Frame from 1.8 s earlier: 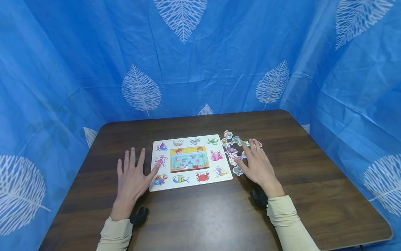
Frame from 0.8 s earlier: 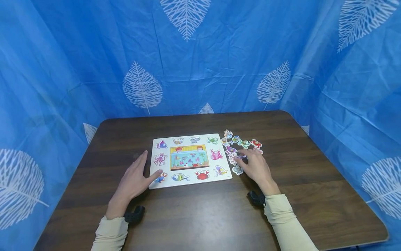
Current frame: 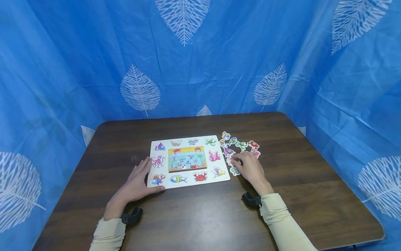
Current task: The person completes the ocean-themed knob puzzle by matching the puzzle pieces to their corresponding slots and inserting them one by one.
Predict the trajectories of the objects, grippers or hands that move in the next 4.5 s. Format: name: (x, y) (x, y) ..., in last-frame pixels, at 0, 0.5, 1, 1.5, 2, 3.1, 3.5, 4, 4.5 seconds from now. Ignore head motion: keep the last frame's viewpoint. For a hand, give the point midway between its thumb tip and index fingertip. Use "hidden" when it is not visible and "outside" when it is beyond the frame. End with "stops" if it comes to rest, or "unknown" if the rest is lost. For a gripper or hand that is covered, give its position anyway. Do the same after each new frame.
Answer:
pink octopus puzzle piece: (230, 160) (231, 161) (232, 161) (231, 160) (229, 160) (218, 156) (211, 156) (202, 154) (194, 154)
right hand: (233, 160) (234, 161) (234, 160) (233, 159) (231, 159) (219, 155) (212, 154) (204, 154) (195, 153)

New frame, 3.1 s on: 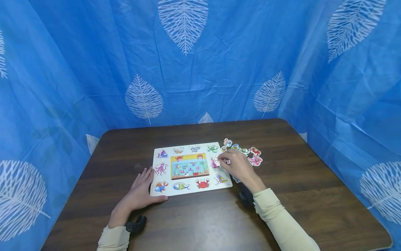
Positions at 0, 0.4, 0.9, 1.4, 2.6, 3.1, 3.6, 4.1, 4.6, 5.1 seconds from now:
pink octopus puzzle piece: (220, 162) (213, 161) (204, 159) (197, 159) (185, 164) (180, 165) (177, 167) (174, 168) (170, 170) (166, 170)
right hand: (221, 160) (214, 159) (206, 160) (197, 159) (186, 164) (181, 164) (178, 167) (175, 168) (171, 169) (167, 170)

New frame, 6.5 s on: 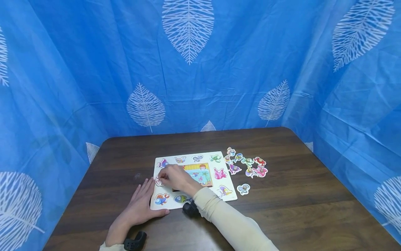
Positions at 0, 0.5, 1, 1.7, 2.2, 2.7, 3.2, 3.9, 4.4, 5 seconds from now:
right hand: (159, 180) (159, 180) (161, 181) (170, 181) (172, 178) (177, 174) (187, 167) (208, 156) (220, 154) (226, 154)

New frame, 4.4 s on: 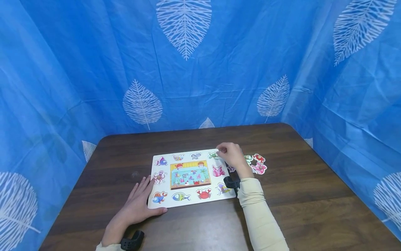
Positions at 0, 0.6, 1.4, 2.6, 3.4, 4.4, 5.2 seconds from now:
yellow-orange sea creature puzzle piece: (227, 157) (227, 157) (227, 154) (221, 153) (210, 155) (194, 156) (185, 158)
right hand: (218, 151) (224, 152) (226, 154) (221, 151) (210, 154) (194, 158) (186, 160)

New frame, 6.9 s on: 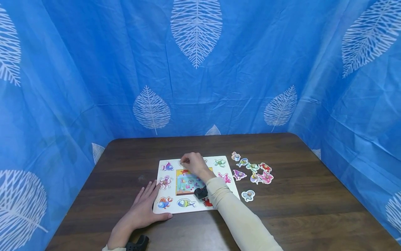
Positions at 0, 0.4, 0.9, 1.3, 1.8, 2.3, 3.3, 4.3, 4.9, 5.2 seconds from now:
right hand: (182, 164) (182, 164) (186, 165) (191, 165) (196, 165) (200, 162) (224, 153) (237, 156) stops

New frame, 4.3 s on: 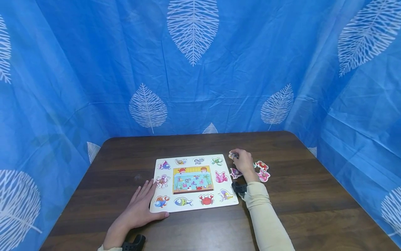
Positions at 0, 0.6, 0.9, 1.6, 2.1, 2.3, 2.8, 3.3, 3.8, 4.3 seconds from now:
orange and blue hermit crab puzzle piece: (233, 155) (233, 156) (230, 155) (224, 154) (217, 153) (215, 153) (208, 156) (197, 164) (185, 172) (174, 186)
right hand: (234, 154) (234, 155) (232, 154) (224, 153) (218, 153) (215, 154) (207, 158) (196, 166) (185, 174) (174, 186)

